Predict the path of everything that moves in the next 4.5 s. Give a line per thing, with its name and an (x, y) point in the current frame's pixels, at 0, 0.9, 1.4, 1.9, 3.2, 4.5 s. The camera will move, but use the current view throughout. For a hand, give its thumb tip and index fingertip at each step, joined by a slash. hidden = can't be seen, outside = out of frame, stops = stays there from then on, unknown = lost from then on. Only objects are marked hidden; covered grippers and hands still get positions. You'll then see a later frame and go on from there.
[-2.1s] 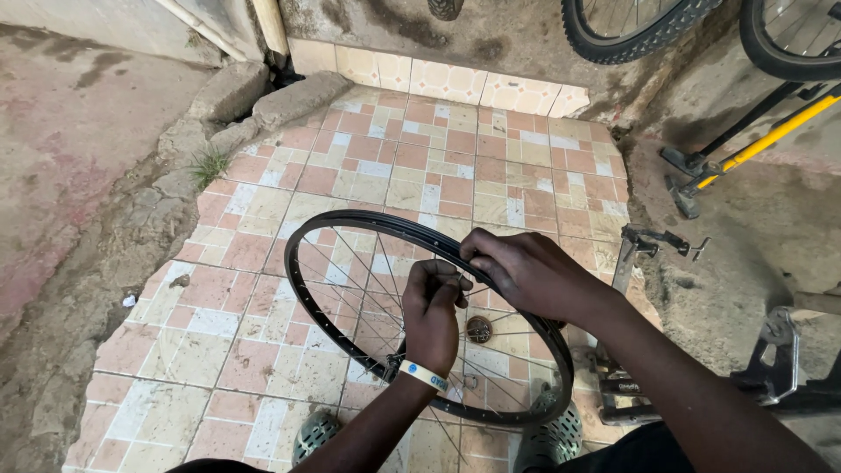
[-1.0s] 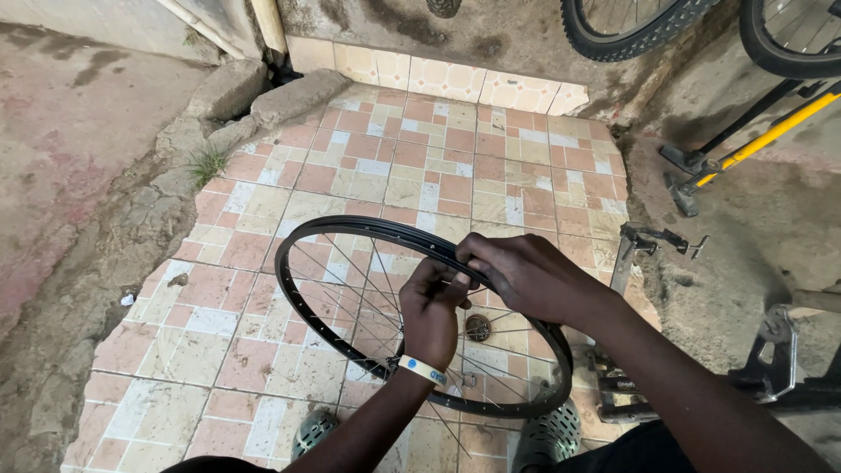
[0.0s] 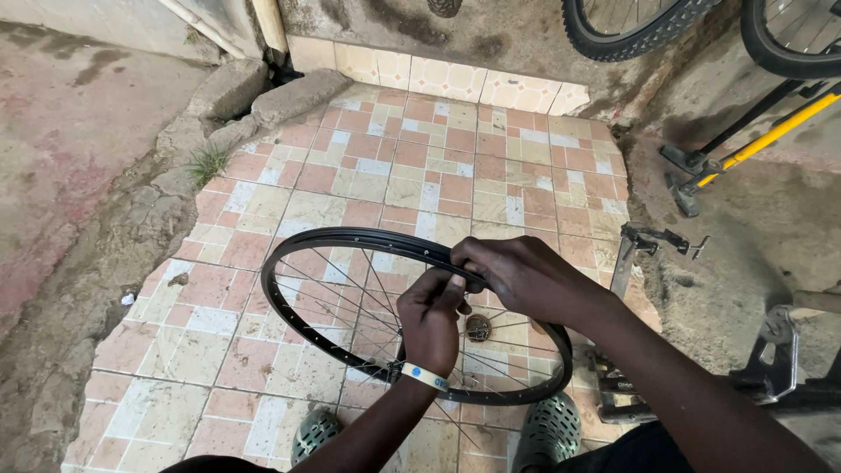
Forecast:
black spoked bicycle wheel without tire: (417, 317) (421, 315) (420, 316) (424, 314) (388, 287) (369, 277)
left hand: (458, 274)/(470, 279) (452, 276)/(473, 273) (460, 275)/(464, 278) (448, 274)/(464, 275) (412, 252)/(417, 250) (409, 288)/(399, 263)
right hand: (471, 266)/(455, 263) (474, 261)/(471, 262) (470, 264)/(467, 264) (471, 261)/(471, 260) (433, 335)/(431, 328) (463, 257)/(471, 249)

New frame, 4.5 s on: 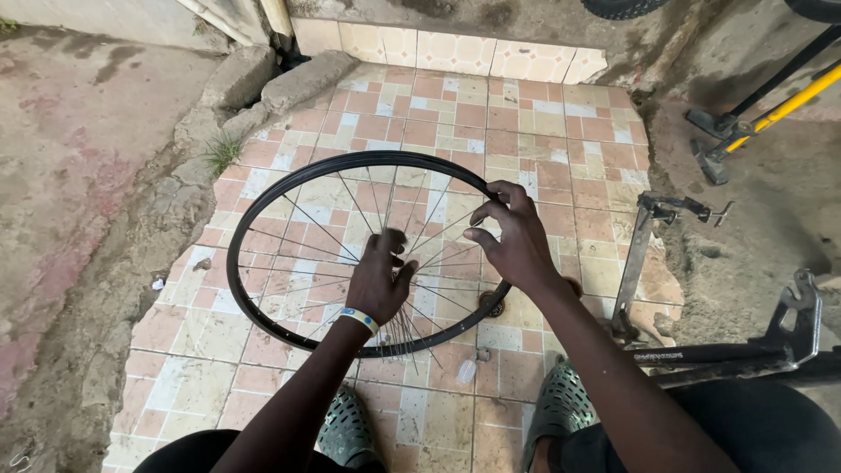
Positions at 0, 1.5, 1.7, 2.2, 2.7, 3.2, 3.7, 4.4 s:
left hand: (415, 264)/(404, 240) (400, 265)/(397, 269) (403, 266)/(400, 269) (399, 264)/(395, 268) (408, 266)/(407, 267) (416, 265)/(406, 273) (399, 268)/(393, 270) (395, 260)/(400, 265)
right hand: (467, 231)/(475, 223) (405, 303)/(401, 303) (408, 306)/(409, 305) (468, 268)/(470, 271) (429, 235)/(434, 226) (410, 232)/(430, 169) (490, 200)/(499, 197) (431, 205)/(435, 169)

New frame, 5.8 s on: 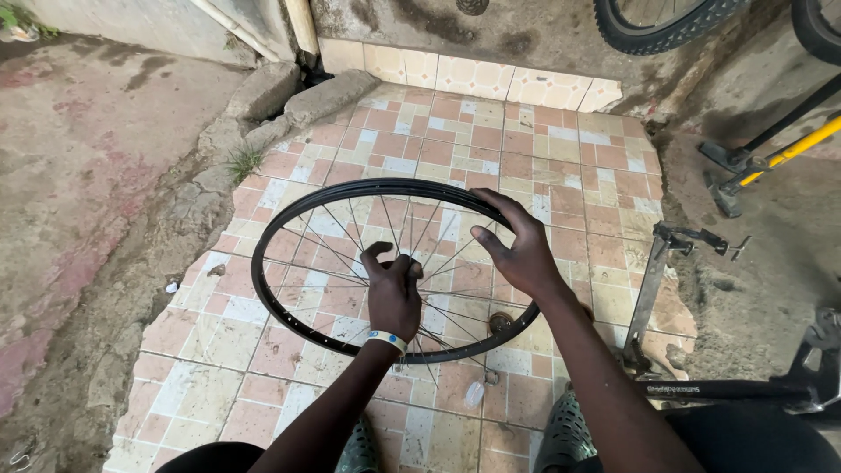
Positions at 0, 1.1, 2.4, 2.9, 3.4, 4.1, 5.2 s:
black spoked bicycle wheel without tire: (399, 271) (383, 266) (402, 276) (412, 285) (433, 294) (418, 306) (405, 317)
left hand: (417, 261)/(414, 278) (417, 264)/(412, 281) (427, 272)/(424, 285) (437, 268)/(436, 284) (445, 278)/(448, 294) (441, 266)/(432, 260) (429, 290)/(424, 291)
right hand: (475, 226)/(477, 185) (512, 326)/(513, 324) (509, 272)/(503, 264) (506, 193)/(506, 181) (534, 226)/(529, 221) (513, 245)/(499, 238) (484, 264)/(477, 260)

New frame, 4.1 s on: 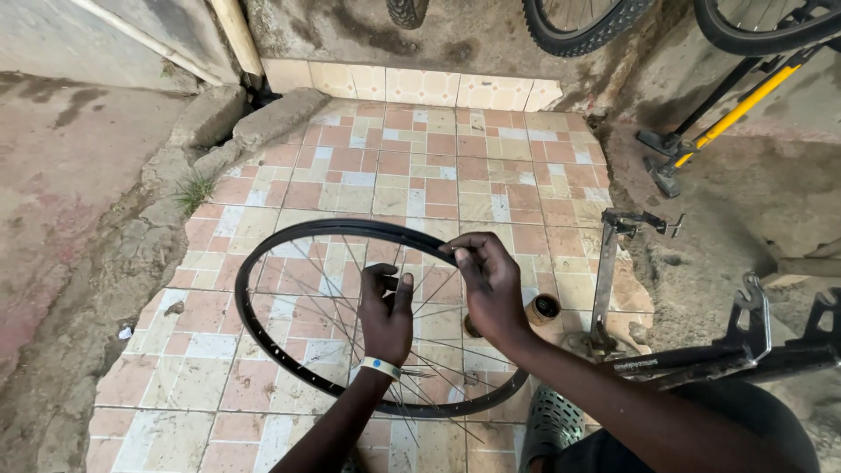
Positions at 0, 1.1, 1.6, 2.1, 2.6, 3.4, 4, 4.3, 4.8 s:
black spoked bicycle wheel without tire: (382, 318) (370, 331) (380, 329) (396, 332) (400, 326) (400, 329) (394, 331) (402, 330) (410, 330)
small metal spoke wrench: hidden (383, 302) (380, 298) (384, 285) (394, 285) (412, 286) (405, 288) (409, 288) (424, 287)
left hand: (402, 276)/(393, 271) (392, 301)/(388, 302) (394, 294)/(389, 294) (391, 287)/(391, 280) (401, 277)/(399, 291) (422, 278)/(430, 270) (412, 287)/(419, 277) (421, 287)/(424, 275) (435, 282)/(440, 270)
right hand: (465, 248)/(452, 243) (438, 270)/(432, 267) (436, 274)/(426, 272) (433, 270)/(425, 265) (448, 254)/(436, 255) (444, 263)/(436, 266) (441, 272)/(431, 276) (444, 271)/(433, 278) (453, 271)/(445, 271)

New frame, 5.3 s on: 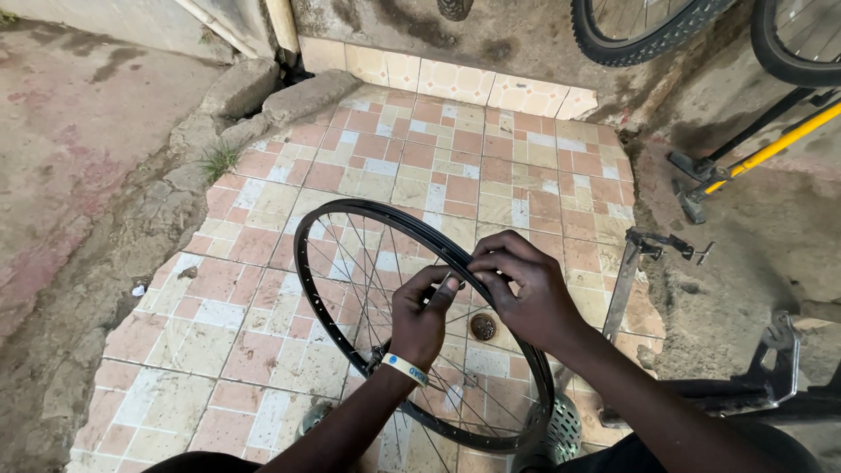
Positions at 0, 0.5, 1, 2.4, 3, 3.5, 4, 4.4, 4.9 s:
left hand: (453, 274)/(465, 273) (458, 279)/(469, 278) (462, 277)/(472, 278) (465, 284)/(466, 288) (458, 283)/(462, 282) (467, 281)/(480, 284) (458, 277)/(476, 290) (467, 280)/(470, 286) (474, 287)/(468, 288)

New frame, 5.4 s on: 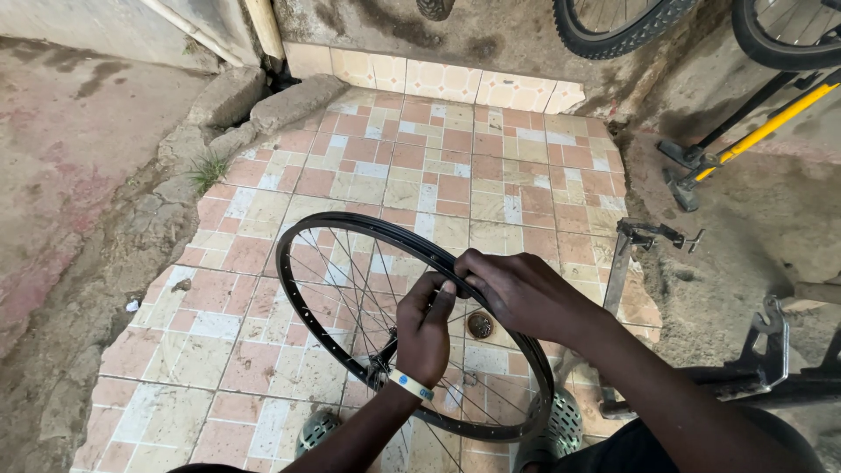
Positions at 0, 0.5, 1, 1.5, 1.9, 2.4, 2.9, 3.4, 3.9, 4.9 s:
black spoked bicycle wheel without tire: (414, 326) (401, 322) (398, 323) (401, 323) (399, 322) (400, 322) (384, 308) (357, 282) (357, 256) (365, 288)
small metal spoke wrench: (445, 288) (446, 285) (444, 285) (442, 286) (433, 289) (440, 286) (381, 256) (330, 230) (341, 213) hidden
left hand: (448, 279)/(467, 282) (446, 290)/(452, 284) (447, 281)/(457, 285) (434, 284)/(449, 282) (448, 280)/(454, 283) (438, 277)/(450, 277) (398, 247)/(407, 245) (339, 225)/(349, 223) (349, 212)/(359, 208) (382, 231)/(391, 231)
right hand: (472, 279)/(457, 276) (472, 275)/(469, 275) (462, 275)/(457, 276) (463, 273)/(456, 273) (470, 273)/(456, 275) (466, 274)/(457, 275) (466, 250)/(463, 233) (503, 321)/(504, 320) (476, 326)/(480, 325) (478, 189)/(477, 182)

